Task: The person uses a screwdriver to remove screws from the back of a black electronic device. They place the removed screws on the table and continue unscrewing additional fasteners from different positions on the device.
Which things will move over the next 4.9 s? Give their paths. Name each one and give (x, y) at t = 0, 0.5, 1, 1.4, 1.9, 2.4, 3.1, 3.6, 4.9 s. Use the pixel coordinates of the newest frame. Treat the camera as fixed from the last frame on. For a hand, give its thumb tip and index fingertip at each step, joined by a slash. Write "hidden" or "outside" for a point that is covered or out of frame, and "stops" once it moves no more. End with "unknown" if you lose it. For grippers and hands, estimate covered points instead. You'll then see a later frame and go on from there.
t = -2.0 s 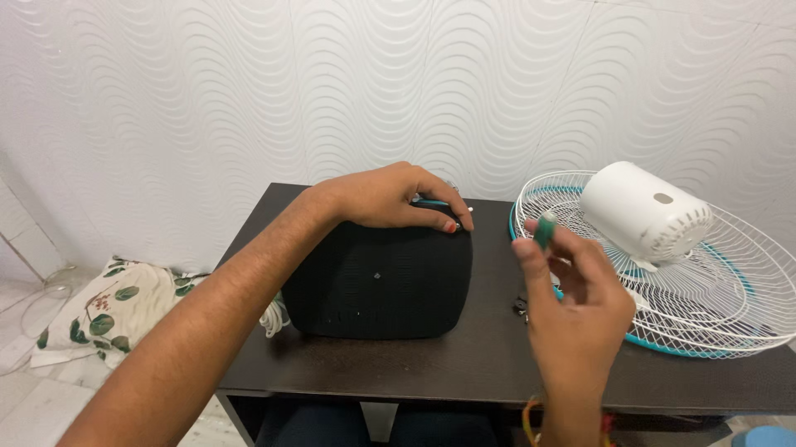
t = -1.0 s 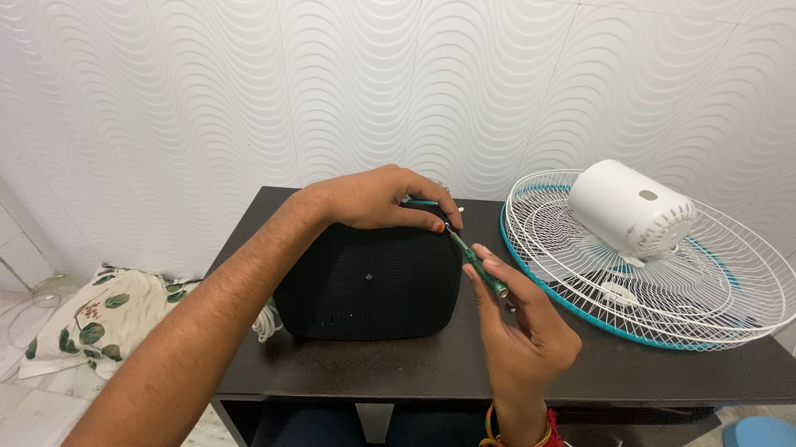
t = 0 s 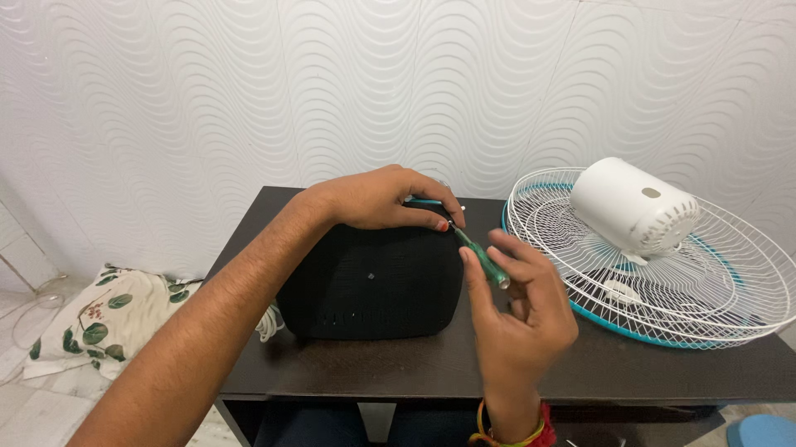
green-handled screwdriver: (480, 256) (473, 253) (459, 259) (457, 257) (462, 254) (459, 258) (455, 258) (476, 253) (468, 256)
right hand: (470, 254)/(492, 245) (486, 276)/(488, 240) (457, 289)/(477, 269) (465, 287)/(471, 268) (470, 290)/(480, 265) (462, 295)/(477, 279) (459, 296)/(460, 279) (498, 282)/(498, 252) (478, 293)/(482, 262)

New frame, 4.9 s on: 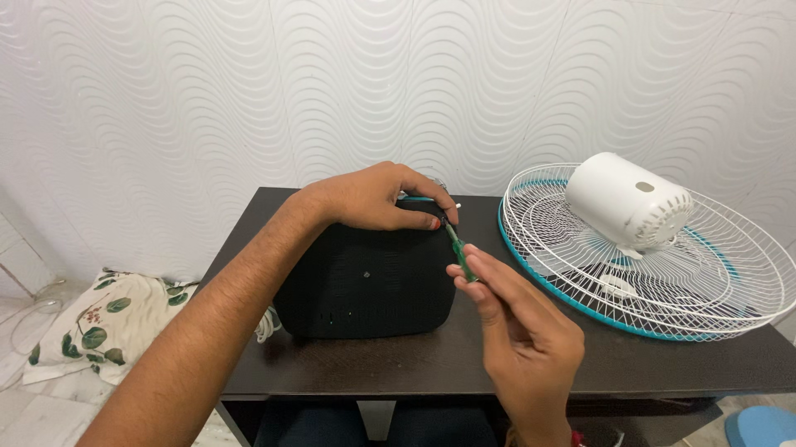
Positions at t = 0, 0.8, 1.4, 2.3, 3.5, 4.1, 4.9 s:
right hand: (471, 287)/(474, 256) (466, 290)/(468, 262) (473, 287)/(475, 256) (481, 277)/(486, 250) (485, 275)/(497, 267) (476, 279)/(488, 251) (487, 269)/(492, 243)

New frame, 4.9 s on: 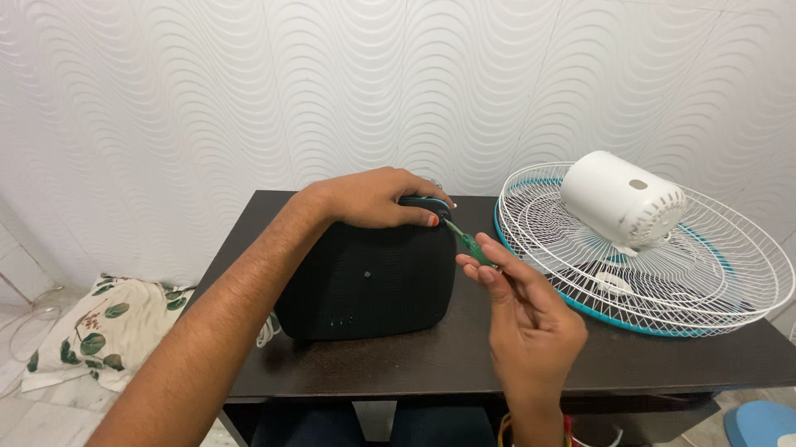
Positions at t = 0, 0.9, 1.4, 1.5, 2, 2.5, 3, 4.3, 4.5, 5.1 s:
left hand: (435, 224)/(448, 206) (431, 239)/(450, 208) stops
right hand: (484, 267)/(489, 241) (476, 269)/(489, 246) (481, 266)/(503, 253) (481, 265)/(504, 257) (472, 268)/(493, 256) (500, 259)/(501, 226) (487, 262)/(498, 237) (474, 268)/(492, 253) (467, 270)/(486, 255) (470, 265)/(480, 250)

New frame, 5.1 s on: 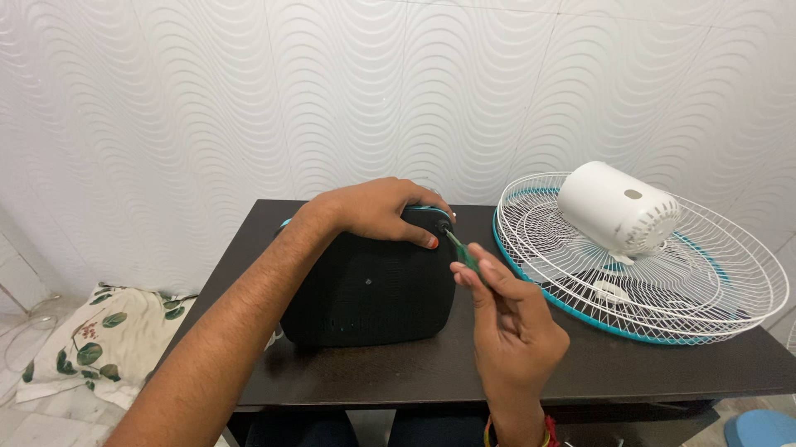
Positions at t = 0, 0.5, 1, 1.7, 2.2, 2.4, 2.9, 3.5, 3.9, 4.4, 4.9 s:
right hand: (470, 274)/(480, 260) (481, 270)/(486, 242) (465, 267)/(480, 249) (482, 262)/(489, 238) (464, 260)/(479, 240) (471, 268)/(482, 246) (466, 263)/(483, 246) (463, 271)/(473, 245) (480, 269)/(484, 246) (471, 272)/(471, 252) (467, 276)/(468, 254)

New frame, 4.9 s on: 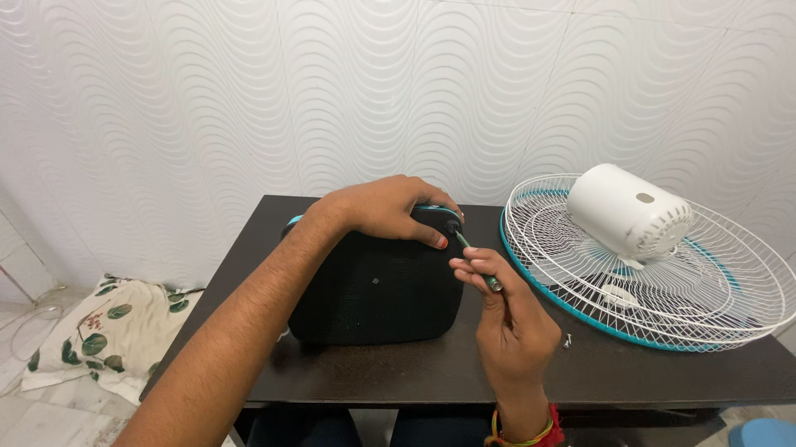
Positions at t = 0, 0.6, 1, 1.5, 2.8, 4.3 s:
green-handled screwdriver: (476, 260) (475, 257) (469, 257) (460, 261) (477, 258) (479, 238)
right hand: (476, 276)/(478, 254) (476, 271)/(478, 248) (466, 267)/(472, 245) (451, 270)/(465, 250) (476, 272)/(481, 253) (471, 240)/(475, 218)

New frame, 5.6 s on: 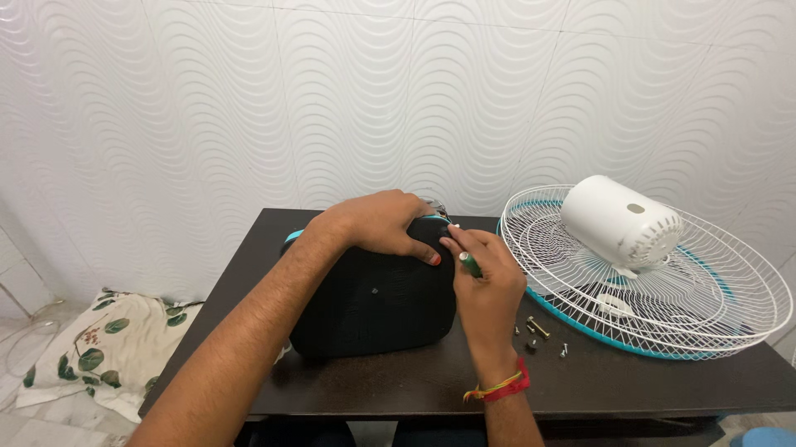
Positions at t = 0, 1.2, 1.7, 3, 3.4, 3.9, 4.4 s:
green-handled screwdriver: (466, 258) (553, 299) (566, 338) (552, 346) (544, 348) (541, 349) (546, 340)
small silver screw: (448, 233) (523, 277) (536, 332) (529, 341) (522, 347) (514, 353) (517, 350)
left hand: (435, 268)/(424, 243) (433, 267)/(433, 234) (436, 266)/(431, 231) (523, 360)/(524, 347) (512, 359)/(518, 341) (513, 365)/(522, 345) (511, 357)/(514, 340)
right hand: (448, 245)/(450, 225) (524, 282)/(528, 271) (541, 339)/(545, 332) (534, 349)/(536, 331) (533, 350)/(526, 333) (523, 347)/(520, 337) (527, 341)/(529, 331)

